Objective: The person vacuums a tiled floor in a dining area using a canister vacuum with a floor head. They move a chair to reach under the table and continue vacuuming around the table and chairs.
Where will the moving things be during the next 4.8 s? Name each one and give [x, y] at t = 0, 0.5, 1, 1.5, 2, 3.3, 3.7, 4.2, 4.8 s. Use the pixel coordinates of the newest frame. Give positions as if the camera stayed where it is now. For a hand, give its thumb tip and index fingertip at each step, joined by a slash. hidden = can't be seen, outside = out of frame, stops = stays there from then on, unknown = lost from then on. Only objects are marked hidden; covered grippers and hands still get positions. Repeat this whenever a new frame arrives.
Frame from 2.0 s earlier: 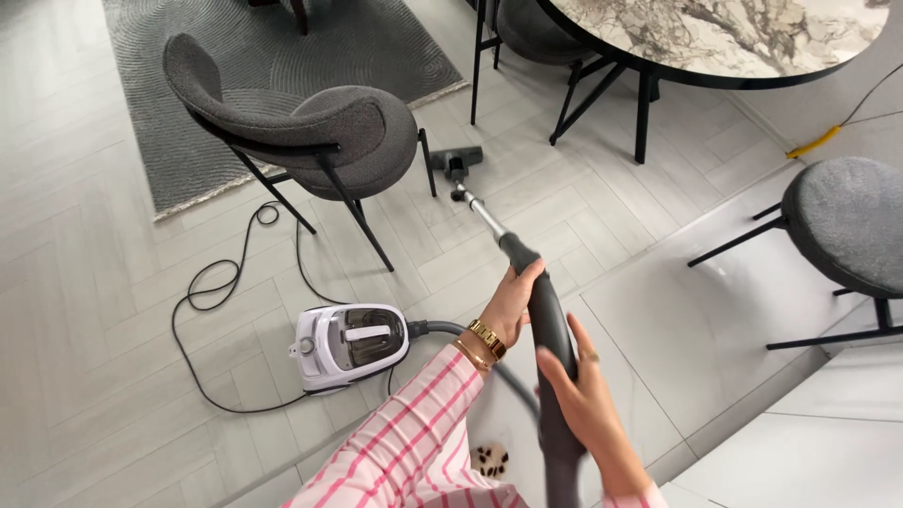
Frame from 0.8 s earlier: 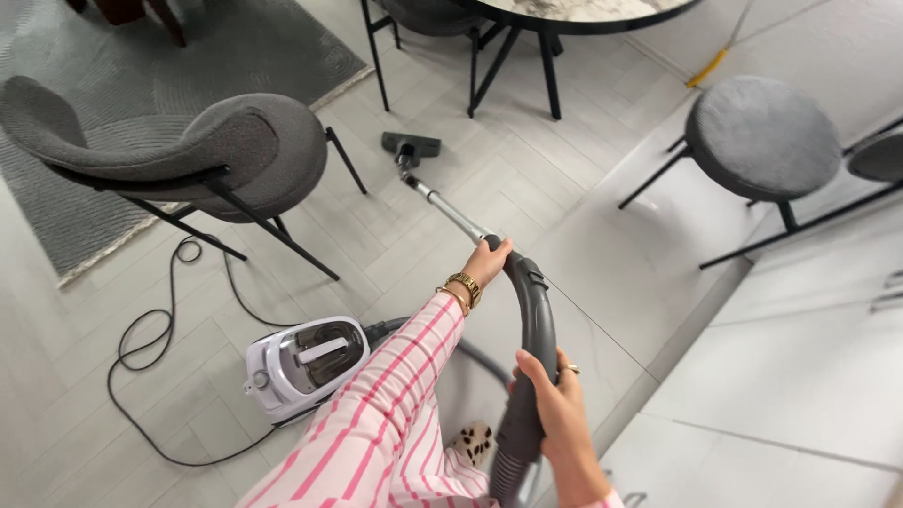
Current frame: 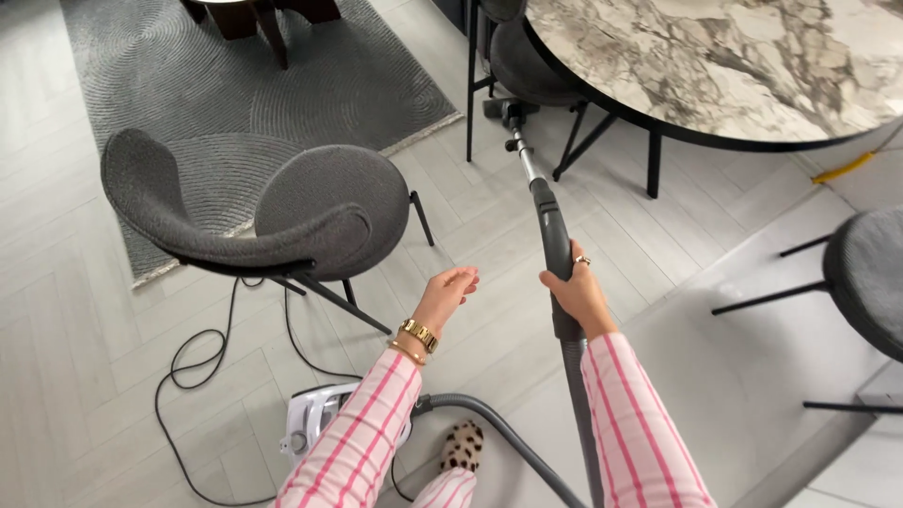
vacuum cleaner wand with grey handle and floor head: [542, 195] [541, 198] [565, 210] [568, 161] [553, 27] [570, 120] [533, 109] [516, 110] [537, 130]
grey upholstered chair with black legs: [525, 63] [525, 63] [525, 63] [525, 63] [525, 63] [508, 24] [512, 28] [517, 22] [474, 47]
left hand: [473, 273]/[478, 270] [497, 263]/[502, 262] [595, 243]/[579, 246] [594, 175]/[564, 194] [583, 26]/[584, 58] outside outside outside outside
right hand: [536, 276]/[569, 240] [539, 289]/[569, 271] [606, 263]/[599, 282] [597, 183]/[592, 138] [536, 49]/[524, 55] [553, 86]/[555, 109] [517, 77]/[519, 89] [503, 80]/[508, 91] [521, 119]/[528, 125]

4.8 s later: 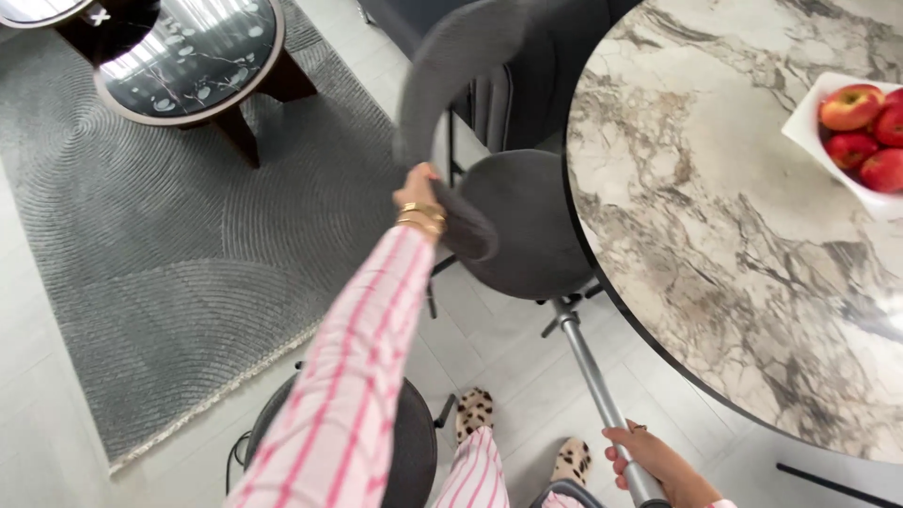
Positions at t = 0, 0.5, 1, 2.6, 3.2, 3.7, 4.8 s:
vacuum cleaner wand with grey handle and floor head: [628, 459] [558, 460] [544, 488] outside outside outside outside
grey upholstered chair with black legs: [501, 212] [415, 240] [421, 254] [434, 286] stops
grey upholstered chair with black legs: [388, 449] [388, 449] [388, 449] outside outside stops
left hand: [433, 175]/[425, 184] [298, 279]/[290, 253] [294, 267]/[277, 285] outside outside outside outside
right hand: [602, 431]/[609, 435] [564, 499]/outside outside outside outside outside outside

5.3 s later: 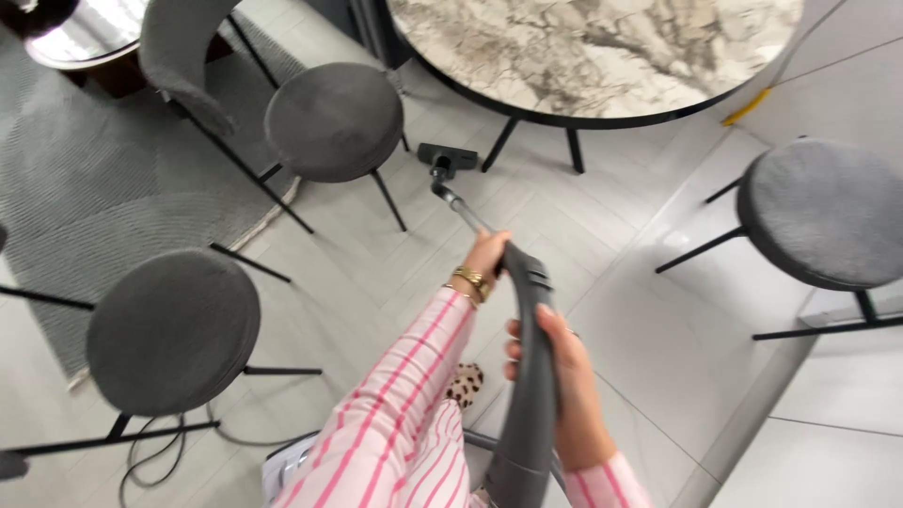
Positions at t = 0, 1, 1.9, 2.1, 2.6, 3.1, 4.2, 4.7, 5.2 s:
vacuum cleaner wand with grey handle and floor head: [511, 257] [463, 123] [409, 94] [411, 117] [498, 209] [493, 243] outside outside outside
left hand: [511, 232]/[499, 232] [440, 227]/[435, 227] [388, 224]/[387, 222] [412, 233]/[411, 228] [531, 322]/[518, 303] [540, 356]/[510, 342] outside outside outside
right hand: [542, 311]/[523, 317] [464, 207]/[496, 180] [415, 161]/[441, 139] [415, 192]/[448, 167] [505, 282]/[536, 256] [499, 301]/[504, 297] outside outside [518, 492]/[494, 471]

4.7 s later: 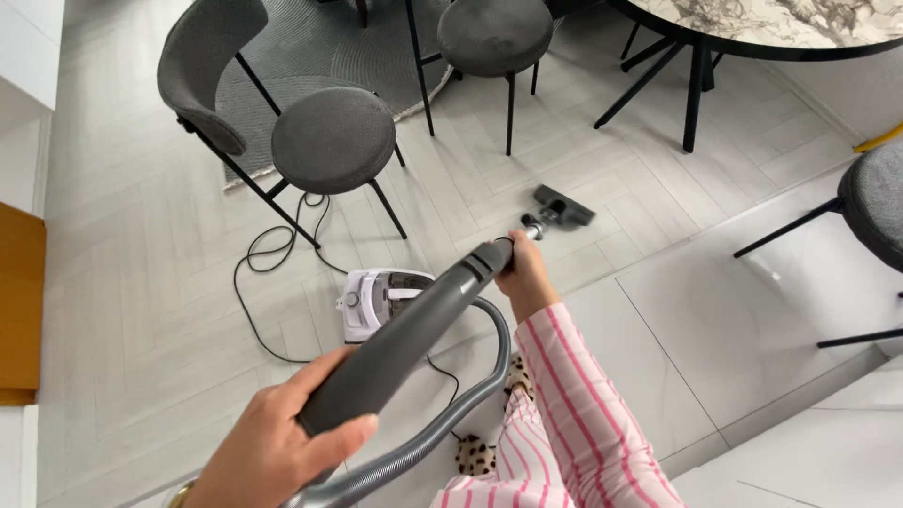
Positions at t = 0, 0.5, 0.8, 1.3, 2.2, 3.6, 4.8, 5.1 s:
vacuum cleaner wand with grey handle and floor head: [494, 255] [591, 171] [633, 118] [689, 62] [705, 75] [633, 166] [833, 221] [861, 164]
left hand: [379, 424]/[372, 359] [543, 273]/[529, 250] [603, 195]/[575, 178] [661, 124]/[645, 130] [634, 161]/[634, 161] [614, 169]/[609, 200] [816, 287]/[801, 311] [833, 242]/[796, 242]
right hand: [511, 232]/[512, 240] [592, 192]/[570, 202] [594, 162]/[580, 184] [660, 137]/[671, 142] [691, 142]/[697, 165] [614, 280]/[614, 284] [784, 331]/[775, 336] [803, 252]/[810, 261]

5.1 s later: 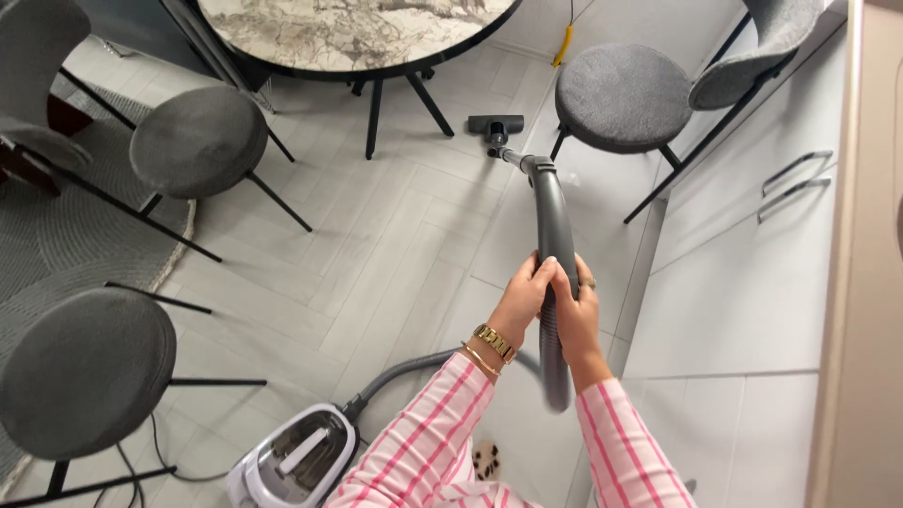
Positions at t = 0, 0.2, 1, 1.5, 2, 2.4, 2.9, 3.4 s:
vacuum cleaner wand with grey handle and floor head: [539, 168] [529, 120] [518, 39] [512, 82] [519, 181] [411, 196] [301, 255] [317, 290]
left hand: [562, 253]/[544, 247] [544, 210]/[531, 209] [475, 144]/[475, 156] [490, 131]/[511, 147] [512, 168]/[515, 180] [402, 196]/[403, 203] [301, 252]/[303, 260] [319, 272]/[320, 280]
right hand: [551, 262]/[563, 252] [536, 206]/[549, 201] [523, 103]/[531, 123] [529, 176]/[533, 190] [629, 314]/[617, 301] [600, 221]/[567, 262] [413, 270]/[390, 285] [438, 293]/[419, 289]

